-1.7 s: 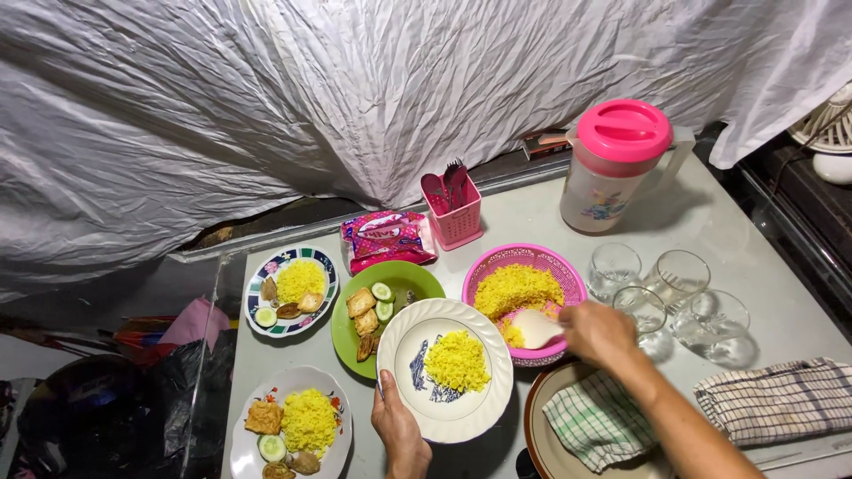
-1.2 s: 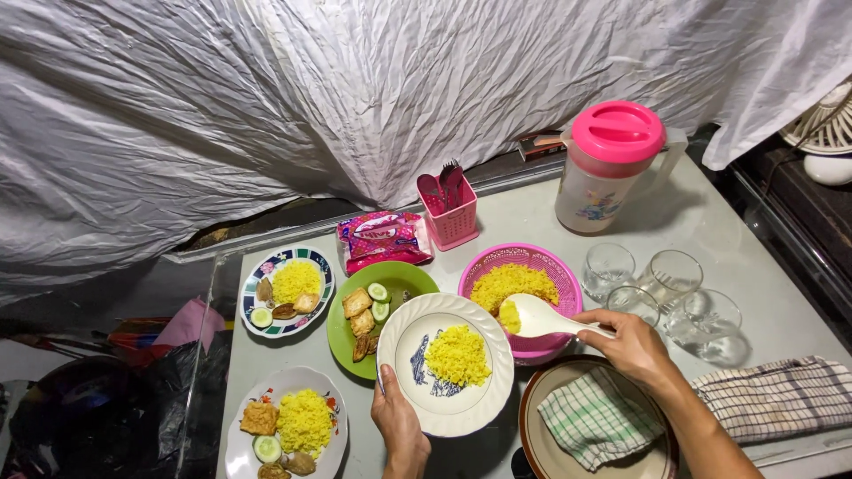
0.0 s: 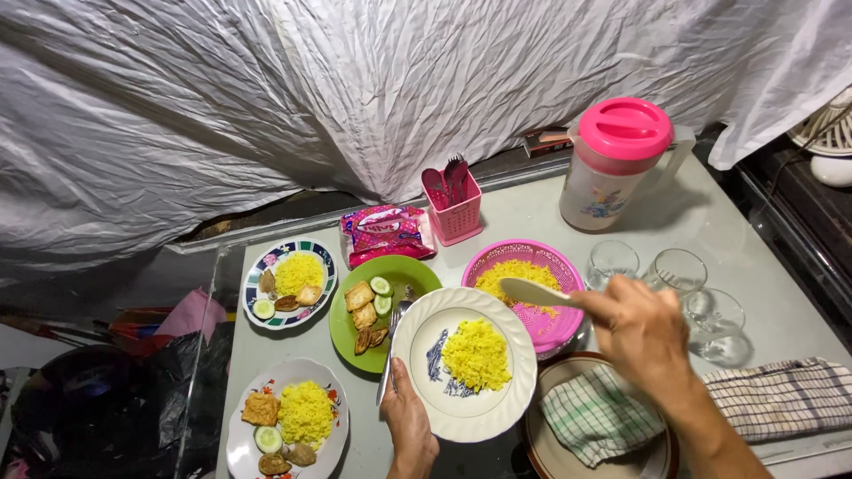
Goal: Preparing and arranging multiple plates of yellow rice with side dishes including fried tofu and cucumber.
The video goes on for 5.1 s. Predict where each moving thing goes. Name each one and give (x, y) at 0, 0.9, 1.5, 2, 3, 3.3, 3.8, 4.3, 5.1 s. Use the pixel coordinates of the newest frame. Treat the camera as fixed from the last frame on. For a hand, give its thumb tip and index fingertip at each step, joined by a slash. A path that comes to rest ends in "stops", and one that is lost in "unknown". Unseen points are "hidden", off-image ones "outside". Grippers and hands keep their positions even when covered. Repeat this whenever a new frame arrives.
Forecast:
white plate with blue motif: (463, 363) (438, 369) (433, 375) (432, 371) (460, 369) (461, 372) (437, 372) stops
white rice paddle: (546, 294) (543, 331) (564, 311) (530, 326) (491, 360) (492, 346) (535, 313) (542, 307) (551, 324)
left hand: (396, 362)/(412, 353) (372, 374)/(385, 361) (368, 380)/(381, 367) (368, 377)/(381, 365) (388, 368)/(405, 357) (389, 368)/(407, 357) (374, 373)/(387, 361) stops
right hand: (581, 315)/(564, 297) (575, 323)/(558, 323) (589, 306)/(579, 301) (559, 333)/(553, 327) (536, 376)/(513, 356) (545, 364)/(516, 345) (569, 319)/(551, 309) (570, 308)/(554, 307) (583, 312)/(572, 319)

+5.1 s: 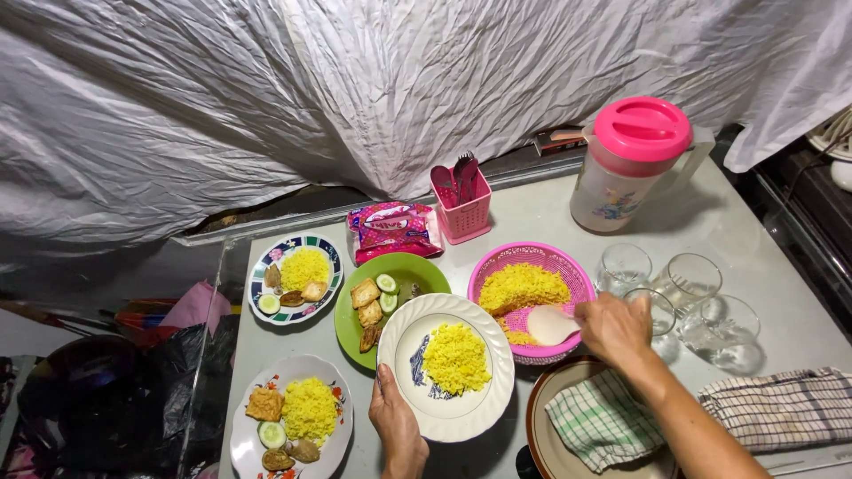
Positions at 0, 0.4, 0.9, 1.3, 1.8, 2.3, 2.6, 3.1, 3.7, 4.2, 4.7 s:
white plate with blue motif: (446, 367) (443, 368) (460, 366) (462, 368) (446, 369) (442, 370) (443, 370) (445, 368) (466, 374) (477, 378) (460, 398)
white rice paddle: (558, 325) (536, 324) (501, 350) (495, 349) (546, 310) (544, 307) (545, 328) (549, 322) (508, 356) (508, 349) (536, 309)
left hand: (381, 368)/(394, 356) (379, 370)/(392, 358) (391, 366)/(406, 356) (392, 367)/(408, 358) (383, 369)/(397, 357) (379, 372)/(391, 361) (381, 372)/(394, 361) (382, 369)/(395, 357) (394, 370)/(411, 363) (402, 376)/(418, 364) (391, 408)/(406, 393)
right hand: (591, 313)/(580, 320) (552, 339)/(557, 328) (539, 363)/(527, 346) (550, 369)/(522, 345) (584, 317)/(568, 306) (560, 316)/(551, 308) (579, 334)/(563, 327) (584, 343)/(581, 332) (574, 368)/(535, 352) (567, 364)/(538, 345) (564, 337)/(556, 312)

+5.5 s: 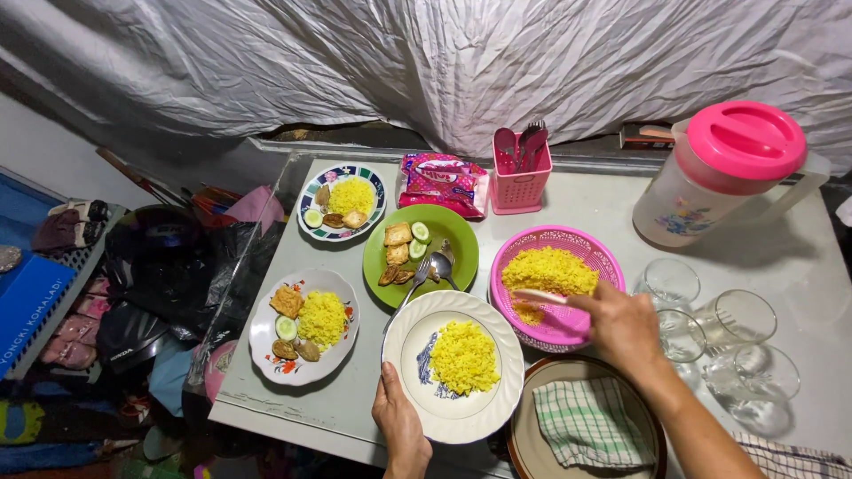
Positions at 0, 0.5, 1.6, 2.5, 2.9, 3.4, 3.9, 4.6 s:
white plate with blue motif: (453, 367) (457, 363) (461, 366) (460, 367) (458, 361) (455, 359) (479, 358) (467, 365)
white rice paddle: (549, 297) (548, 305) (559, 295) (553, 310) (587, 305) (558, 308) (533, 332) (581, 317)
left hand: (386, 366)/(403, 356) (391, 362)/(406, 352) (395, 361)/(409, 352) (393, 363)/(409, 353) (392, 357)/(408, 346) (389, 356)/(404, 345) (408, 349)/(424, 342) (401, 360)/(415, 349)
right hand: (573, 327)/(566, 301) (575, 319)/(574, 307) (587, 323)/(579, 300) (574, 314)/(574, 311) (598, 298)/(604, 293) (586, 323)/(586, 309) (577, 357)/(561, 336) (613, 322)/(602, 303)

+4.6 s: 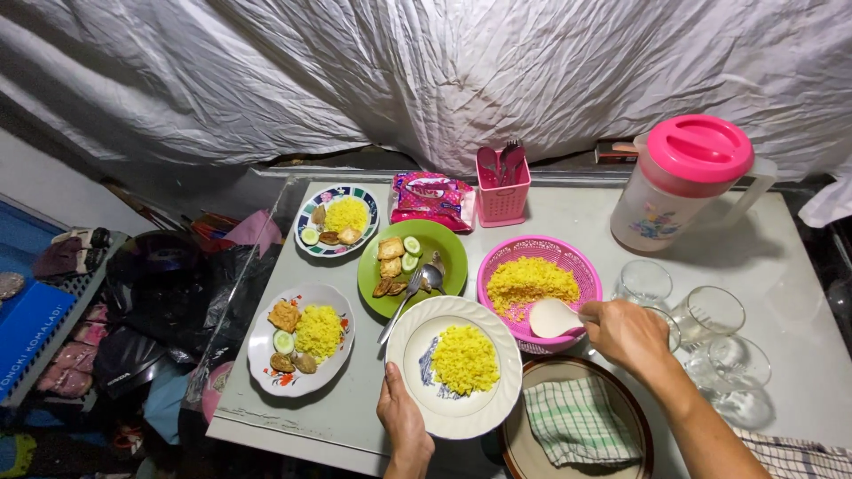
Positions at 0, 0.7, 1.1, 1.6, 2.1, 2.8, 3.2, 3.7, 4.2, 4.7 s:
white plate with blue motif: (454, 367) (451, 371) (468, 382) (432, 423) (404, 397) (401, 390) stops
white rice paddle: (560, 318) (542, 319) (503, 370) (552, 316) (541, 319) stops
metal fork: (402, 305) (402, 305) (402, 305) (402, 305) (402, 305) (402, 305) (397, 301) (359, 288) (367, 280) (366, 277)
left hand: (390, 366)/(404, 357) (386, 373)/(401, 362) (399, 381)/(416, 370) (368, 426)/(382, 413) (348, 387)/(364, 382) (356, 346)/(349, 332) (387, 331)/(378, 336) (347, 300)/(346, 307) (354, 292)/(354, 298) (354, 291)/(353, 298)
right hand: (589, 320)/(578, 303) (575, 336)/(572, 317) (554, 380)/(528, 364) (581, 337)/(576, 315) (469, 373)/(465, 351) (449, 323)/(462, 305) (441, 292)/(449, 281) (439, 272)/(442, 268) (441, 278)/(442, 273) (438, 271)/(439, 265)

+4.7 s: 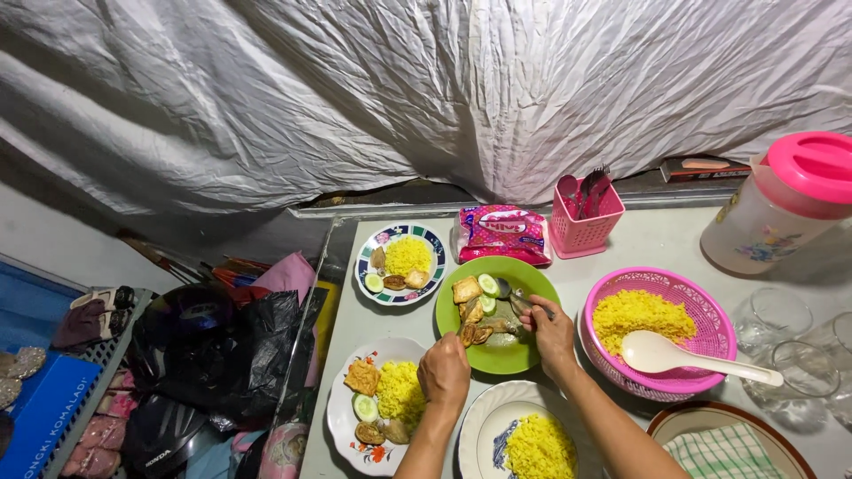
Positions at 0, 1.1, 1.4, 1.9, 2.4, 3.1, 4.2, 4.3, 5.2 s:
metal fork: (466, 321) (485, 306) (481, 320) (444, 331) (444, 336) (445, 331) (469, 421) (469, 420) (450, 328)
metal spoon: (528, 301) (535, 306) (539, 312) (523, 324) (499, 321) (481, 320) (534, 398) (536, 391) (514, 328)
cucumber slices: (489, 285) (497, 286) (498, 295) (465, 312) (463, 313) (463, 315) (506, 414) stops
left hand: (458, 337)/(456, 346) (478, 320)/(474, 328) (469, 333)/(465, 344) (427, 356)/(426, 362) (431, 362)/(430, 372) (432, 356)/(429, 368) (446, 427)/(439, 437) (445, 428)/(440, 438) (441, 340)/(437, 349)
right hand: (534, 305)/(531, 298) (558, 317)/(553, 309) (564, 325)/(557, 315) (554, 338)/(544, 327) (522, 330)/(515, 321) (494, 336)/(490, 322) (568, 395)/(552, 393) (571, 398)/(557, 390) (524, 324)/(519, 318)

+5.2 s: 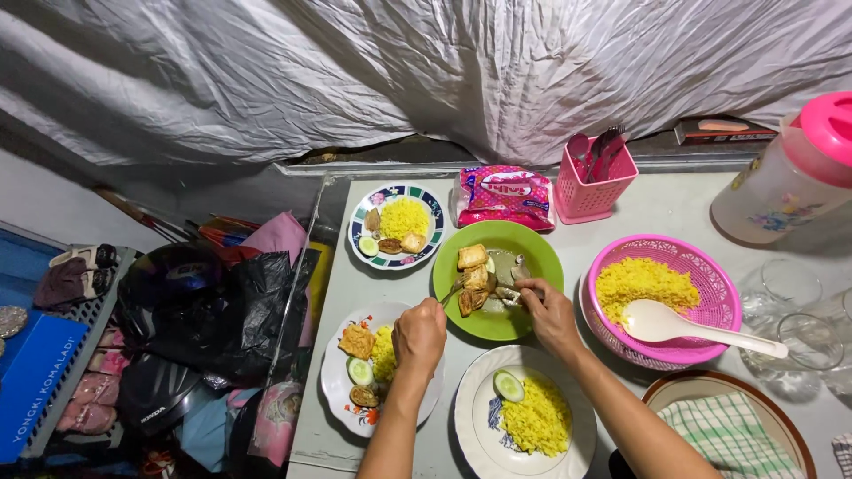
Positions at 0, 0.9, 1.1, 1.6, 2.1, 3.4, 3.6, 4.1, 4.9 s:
metal fork: (449, 294) (450, 400) (467, 407) (462, 401) (475, 305) (464, 418) (466, 443) (469, 446) (454, 313)
metal spoon: (514, 294) (523, 385) (518, 388) (552, 316) (532, 293) (535, 388) (530, 406) (525, 387) (519, 283)
fried tofu piece: (475, 277) (489, 401) (490, 407) stops
small brown meat piece: (503, 294) (503, 294) (503, 294) (503, 294) (498, 291) (487, 412) (493, 439) stops
left hand: (440, 306)/(436, 315) (420, 406)/(415, 414) (439, 410)/(431, 420) (437, 401)/(427, 416) (465, 321)/(459, 329) (436, 430)/(430, 438) (436, 452)/(434, 457) (439, 457)/(437, 463) (444, 332)/(437, 340)
right hand: (524, 290)/(519, 284) (548, 376)/(536, 379) (537, 379)/(531, 385) (582, 323)/(571, 317) (558, 304)/(554, 295) (572, 381)/(556, 378) (565, 393)/(549, 395) (565, 395)/(549, 384) (544, 295)/(538, 285)

